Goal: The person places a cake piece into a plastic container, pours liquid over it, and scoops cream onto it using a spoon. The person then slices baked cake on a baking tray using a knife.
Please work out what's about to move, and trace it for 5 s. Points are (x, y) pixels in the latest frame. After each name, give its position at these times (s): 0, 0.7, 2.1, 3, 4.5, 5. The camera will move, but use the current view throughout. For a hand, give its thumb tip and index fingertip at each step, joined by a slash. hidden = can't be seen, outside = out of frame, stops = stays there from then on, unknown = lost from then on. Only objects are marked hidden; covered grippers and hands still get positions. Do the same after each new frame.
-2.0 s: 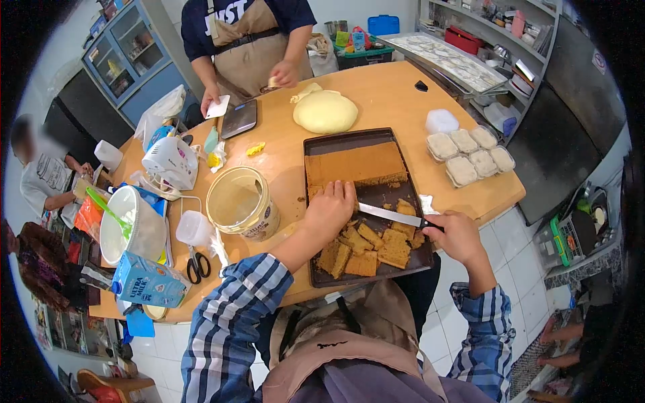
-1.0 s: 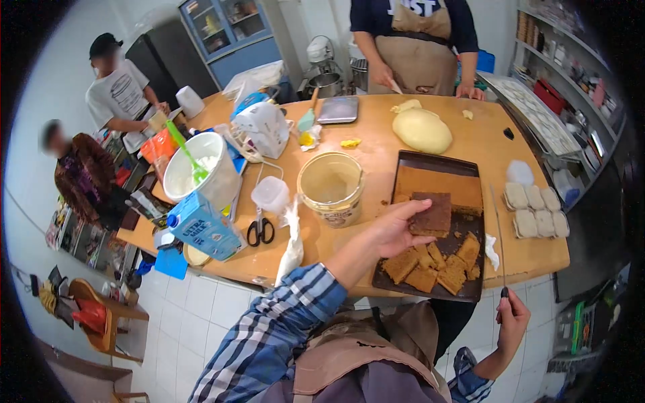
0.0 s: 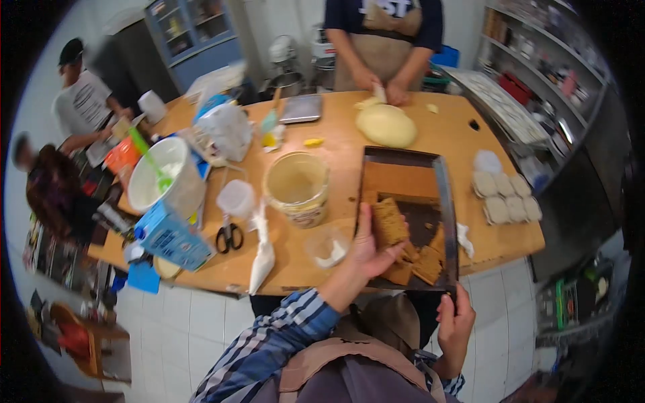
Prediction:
long serrated knife with black handle: (451, 246) (407, 252) (404, 264) (393, 265) stops
square piece of brown cake: (389, 224) (384, 232) (381, 232) (378, 230) stops
left hand: (361, 204)/(394, 212) (350, 219)/(387, 218) (347, 218)/(384, 215) (342, 218)/(380, 214) stops
right hand: (448, 297)/(451, 283) (428, 311)/(436, 289) (420, 315)/(430, 292) (414, 319)/(423, 295) stops

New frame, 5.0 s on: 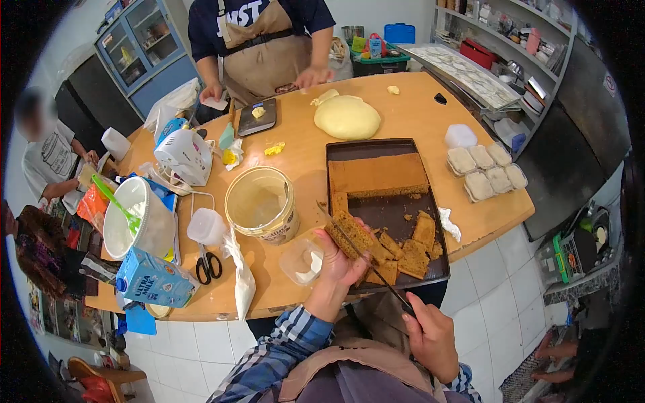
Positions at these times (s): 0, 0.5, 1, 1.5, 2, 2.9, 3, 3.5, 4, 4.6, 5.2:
long serrated knife with black handle: (371, 268) (371, 264) (375, 265) (377, 261) (380, 255) (381, 256) (380, 252) (384, 252) (385, 256) (378, 250) (382, 255)
square piece of brown cake: (348, 235) (349, 235) (353, 232) (354, 231) (360, 229) (363, 232) (366, 231) (368, 228) (367, 228) (371, 228) (375, 228)
left hand: (310, 233)/(349, 219) (312, 230)/(351, 218) (314, 227)/(354, 218) (318, 222)/(355, 215) (327, 220)/(363, 214) (326, 221)/(364, 213) (329, 222)/(367, 214) (335, 220)/(370, 210) (332, 219)/(370, 210) (336, 220)/(374, 212) (340, 222)/(377, 211)
right hand: (406, 319)/(410, 296) (406, 319)/(412, 295) (408, 319)/(414, 295) (411, 314)/(418, 291) (412, 308)/(418, 285) (414, 308)/(420, 286) (413, 306)/(420, 284) (413, 302)/(419, 282) (412, 302)/(419, 282) (407, 297)/(413, 277) (411, 301)/(416, 282)

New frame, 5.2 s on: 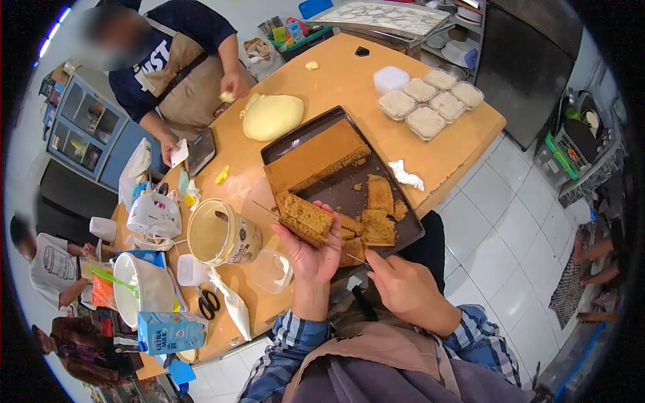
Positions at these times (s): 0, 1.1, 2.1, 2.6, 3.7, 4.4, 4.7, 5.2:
square piece of brown cake: (305, 220) (297, 234) (299, 236) (298, 236) (296, 233) (297, 229) stops
left hand: (267, 228)/(301, 202) (259, 238)/(297, 216) (258, 239)/(294, 216) (256, 239)/(294, 217) (259, 235)/(292, 216) (259, 234)/(291, 214) stops
right hand: (375, 279)/(374, 256) (384, 287)/(381, 257) (381, 290)/(379, 262) (382, 291)/(379, 262) (376, 284)/(373, 256) (374, 278)/(371, 252) stops

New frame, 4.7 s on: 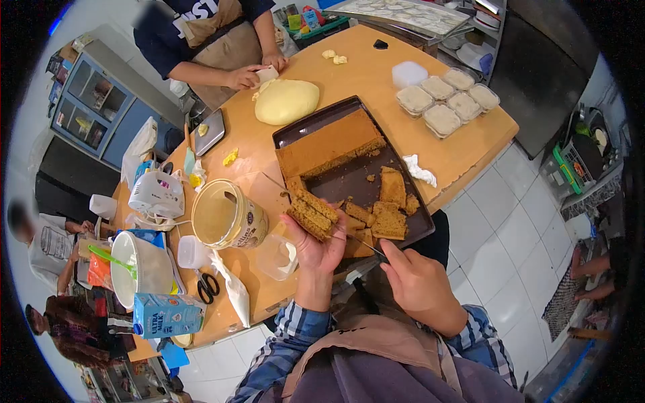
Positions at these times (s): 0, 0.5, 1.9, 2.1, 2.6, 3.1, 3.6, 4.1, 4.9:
long serrated knife with black handle: (334, 225) (335, 223) (339, 226) (340, 230) (340, 229) (340, 212) (418, 180) (425, 177) (414, 142)
square piece of brown cake: (313, 216) (314, 214) (321, 214) (318, 216) (321, 212) (311, 205) (342, 186) (356, 187) (348, 190)
left hand: (275, 218)/(308, 200) (275, 216)/(308, 196) (280, 217)/(316, 198) (277, 216)/(318, 199) (280, 214)/(317, 196) (277, 204)/(304, 189) (341, 179)/(340, 173) (343, 184)/(325, 183) (300, 180)/(306, 172)
right hand: (386, 271)/(388, 245) (386, 269)/(386, 243) (386, 268)/(387, 246) (386, 268)/(386, 247) (384, 264)/(386, 246) (387, 257)/(388, 234) (444, 233)/(448, 211) (451, 229)/(454, 211) (438, 174)/(441, 167)

